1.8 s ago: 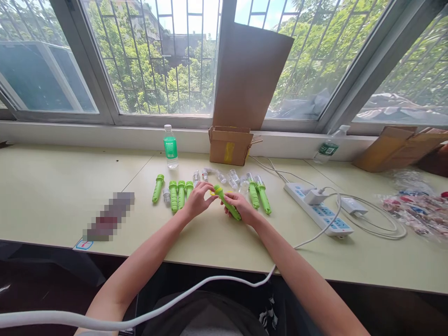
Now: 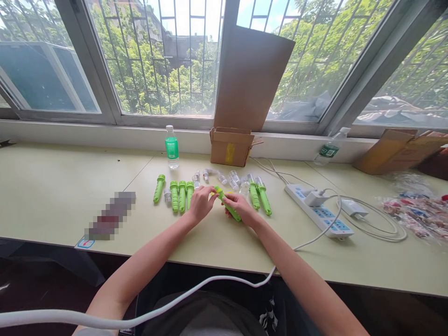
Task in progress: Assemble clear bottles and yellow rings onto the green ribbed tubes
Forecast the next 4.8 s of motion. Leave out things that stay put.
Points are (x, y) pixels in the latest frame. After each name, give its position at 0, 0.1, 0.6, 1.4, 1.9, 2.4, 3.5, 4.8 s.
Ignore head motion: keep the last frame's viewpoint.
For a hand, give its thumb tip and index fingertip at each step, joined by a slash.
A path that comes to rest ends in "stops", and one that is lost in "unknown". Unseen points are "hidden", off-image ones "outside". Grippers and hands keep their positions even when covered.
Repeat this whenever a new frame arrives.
green ribbed tube: (228, 204) (228, 204) (228, 204) (226, 193) (231, 189) (231, 188) (229, 190) (228, 192)
left hand: (218, 195)/(217, 194) (218, 195)/(217, 194) (217, 195)/(217, 195) (214, 192)/(214, 190) (212, 192)/(211, 190) (189, 184)/(181, 183) (183, 187)/(176, 187) (172, 187)/(172, 182)
right hand: (224, 200)/(222, 202) (224, 200)/(223, 203) (223, 200)/(222, 203) (224, 196)/(223, 189) (230, 195)/(230, 187) (231, 195)/(231, 187) (230, 196)/(229, 189) (229, 198)/(228, 190)

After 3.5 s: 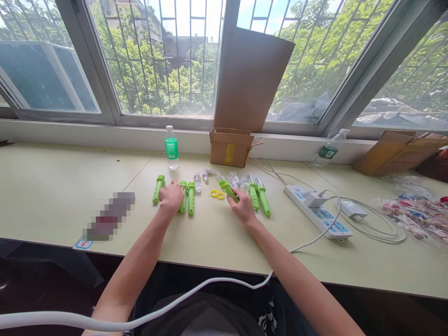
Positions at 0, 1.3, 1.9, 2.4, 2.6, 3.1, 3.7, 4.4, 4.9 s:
small clear bottle: hidden hidden hidden hidden (206, 192) (239, 244) (221, 214) (205, 187) (205, 185)
left hand: (182, 187)/(175, 187) (171, 187)/(172, 183) (206, 191)/(214, 185) (211, 193)/(215, 188) (204, 191)/(209, 186) (218, 201)/(218, 195) (236, 231)/(234, 230) (203, 178)/(200, 179) (204, 180)/(201, 181)
right hand: (229, 197)/(228, 190) (229, 198)/(227, 191) (225, 202)/(221, 193) (224, 203)/(220, 195) (224, 203)/(220, 194) (226, 201)/(222, 192) (226, 200)/(223, 191) (225, 203)/(221, 194) (224, 203)/(220, 195)

